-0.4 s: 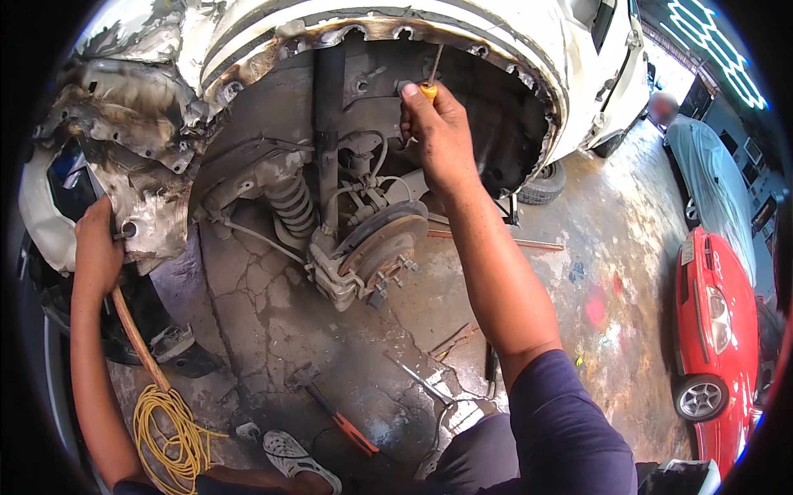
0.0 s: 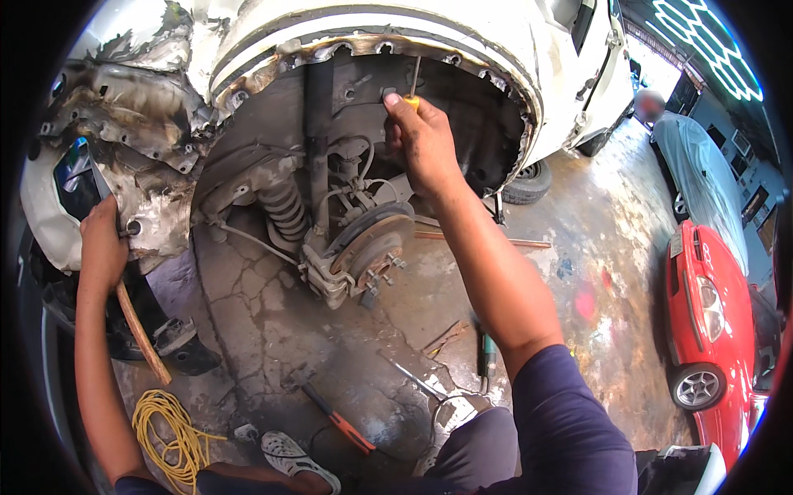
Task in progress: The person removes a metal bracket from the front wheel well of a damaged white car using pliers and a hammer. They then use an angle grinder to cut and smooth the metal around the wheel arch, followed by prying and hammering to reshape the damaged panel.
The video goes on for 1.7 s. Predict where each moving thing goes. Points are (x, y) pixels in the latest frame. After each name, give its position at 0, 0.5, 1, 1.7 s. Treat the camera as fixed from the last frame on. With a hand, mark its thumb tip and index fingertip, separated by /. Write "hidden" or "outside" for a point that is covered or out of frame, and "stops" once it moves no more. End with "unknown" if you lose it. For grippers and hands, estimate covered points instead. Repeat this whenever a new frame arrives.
right hand: (389, 96)/(394, 120) (382, 78)/(388, 106) (379, 103)/(384, 129) (387, 114)/(405, 138)

